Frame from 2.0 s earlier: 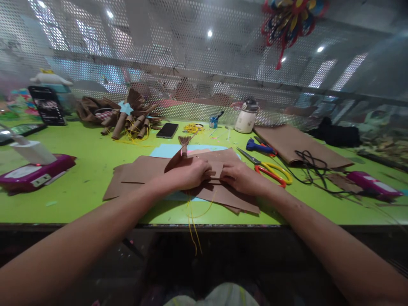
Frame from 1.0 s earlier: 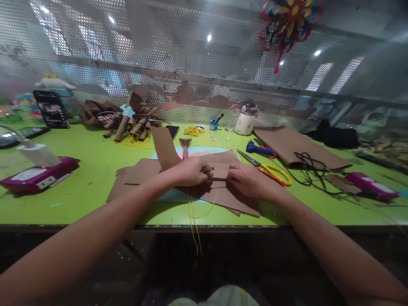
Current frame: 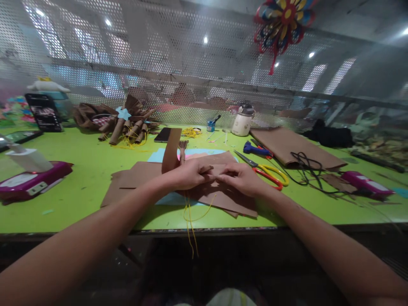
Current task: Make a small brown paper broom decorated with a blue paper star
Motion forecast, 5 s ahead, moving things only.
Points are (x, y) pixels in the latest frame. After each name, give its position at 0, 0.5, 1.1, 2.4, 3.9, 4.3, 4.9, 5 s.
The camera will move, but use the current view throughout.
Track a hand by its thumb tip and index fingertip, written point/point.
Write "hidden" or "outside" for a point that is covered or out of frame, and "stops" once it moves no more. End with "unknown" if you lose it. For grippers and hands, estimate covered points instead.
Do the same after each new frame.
accordion-folded brown paper: (217, 175) (219, 175) (217, 172) (220, 159) (213, 177) stops
flat brown paper strip: (171, 150) (175, 154) (173, 160) (176, 151) (174, 160) stops
pleated brown paper bundle with yellow string: (205, 169) (205, 172) (203, 169) (197, 158) (198, 185) (202, 184) stops
left hand: (214, 178)/(205, 185) (214, 181)/(207, 185) (211, 177)/(205, 182) (212, 168)/(207, 171) (207, 181)/(203, 185) (210, 182)/(206, 186) (208, 186)/(204, 188) (208, 186)/(206, 188)
right hand: (220, 178)/(220, 180) (225, 176)/(229, 182) (225, 176)/(225, 175) (237, 156)/(235, 160) (219, 182)/(217, 185) (220, 181)/(218, 185) unknown

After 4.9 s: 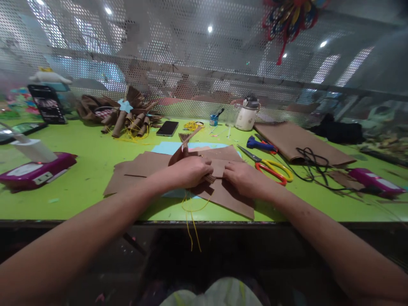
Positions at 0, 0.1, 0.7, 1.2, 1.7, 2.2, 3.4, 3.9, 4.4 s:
accordion-folded brown paper: (217, 170) (217, 170) (218, 170) (216, 166) (218, 171) (220, 170) (229, 170) (215, 175) (217, 173)
flat brown paper strip: (179, 151) (177, 153) (180, 151) (180, 150) (178, 144) (178, 146) (159, 140) (174, 137) (172, 141)
pleated brown paper bundle with yellow string: (206, 178) (206, 179) (208, 175) (204, 161) (207, 163) (206, 163) (206, 160) (202, 150) (208, 175)
left hand: (209, 179)/(205, 182) (210, 180)/(207, 182) (208, 177)/(204, 180) (217, 171)/(209, 177) (220, 174)/(211, 180) (217, 175)/(211, 179) (225, 173)/(220, 183) (216, 158)/(212, 164) (213, 180)/(210, 184)

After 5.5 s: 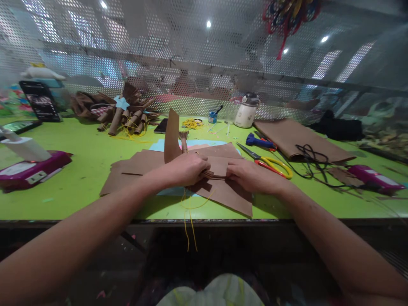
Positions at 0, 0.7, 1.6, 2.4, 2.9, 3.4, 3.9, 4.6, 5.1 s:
flat brown paper strip: (171, 137) (167, 136) (175, 138) (159, 139) (147, 156) stops
pleated brown paper bundle with yellow string: (204, 174) (203, 167) (203, 159) (205, 163) (202, 156) (201, 156) (205, 160) stops
left hand: (205, 174)/(201, 177) (204, 172)/(201, 177) (217, 169)/(215, 175) (222, 172)/(213, 179) (216, 165)/(211, 170) (216, 164)/(211, 170) (222, 168)/(217, 174) (220, 168)/(215, 172) (218, 169)/(212, 169)
right hand: (231, 179)/(228, 181) (232, 177)/(229, 181) (224, 167)/(221, 167) (227, 162)/(236, 170) (236, 154)/(230, 159) (231, 161)/(226, 160) (230, 161)/(230, 163) (230, 166)/(224, 158) (231, 167)/(225, 158)

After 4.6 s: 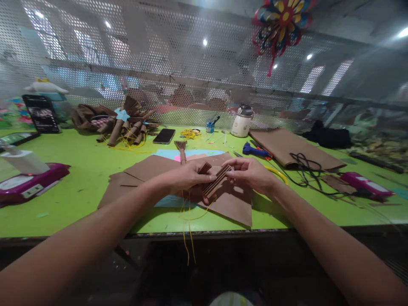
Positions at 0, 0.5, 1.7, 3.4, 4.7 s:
right hand: (229, 176)/(223, 168) (229, 177)/(223, 168) (231, 170)/(227, 173) (231, 160)/(230, 173) (235, 162)/(234, 167)

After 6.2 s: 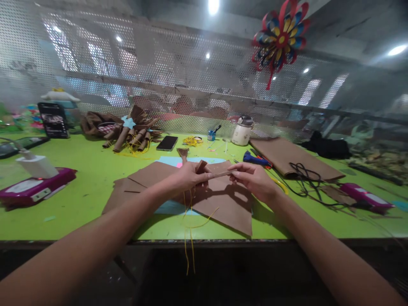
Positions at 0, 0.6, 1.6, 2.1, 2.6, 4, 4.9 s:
flat brown paper strip: (153, 174) (154, 173) (154, 174) (154, 174) (154, 174) (154, 170) (185, 163)
left hand: (216, 176)/(212, 179) (212, 175)/(210, 178) (217, 175)/(211, 180) (215, 175)/(211, 179) (215, 174)/(210, 177) (214, 164)/(210, 171) (216, 171)/(211, 175)
right hand: (234, 174)/(230, 170) (234, 171)/(230, 167) (231, 177)/(228, 168) (231, 178)/(227, 167) (230, 181)/(225, 169) (230, 178)/(231, 179) (228, 186)/(229, 186)

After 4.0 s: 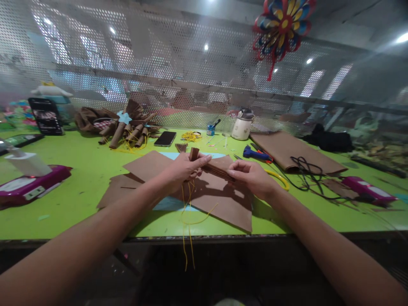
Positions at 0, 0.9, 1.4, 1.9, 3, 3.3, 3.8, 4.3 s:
accordion-folded brown paper: (218, 172) (218, 172) (219, 174) (220, 174) (219, 180) (219, 174) (221, 167) (221, 166)
flat brown paper strip: (149, 166) (182, 158) (180, 160) (190, 156) (181, 161) stops
pleated brown paper bundle with yellow string: (194, 156) (196, 159) (201, 165) (203, 168) (205, 172) (203, 168) (202, 167) (205, 170)
left hand: (212, 160)/(208, 166) (214, 166)/(210, 170) (218, 173)/(214, 178) (219, 178)/(214, 181) (220, 182)/(215, 185) (220, 176)/(217, 179) (218, 173)/(219, 169) (218, 182)/(223, 172)
right hand: (229, 173)/(230, 174) (227, 182)/(228, 181) (224, 186)/(228, 186) (224, 186)/(228, 186) (229, 174)/(229, 177) (230, 171)/(228, 174) (232, 168)/(230, 170) (233, 166)/(231, 168)

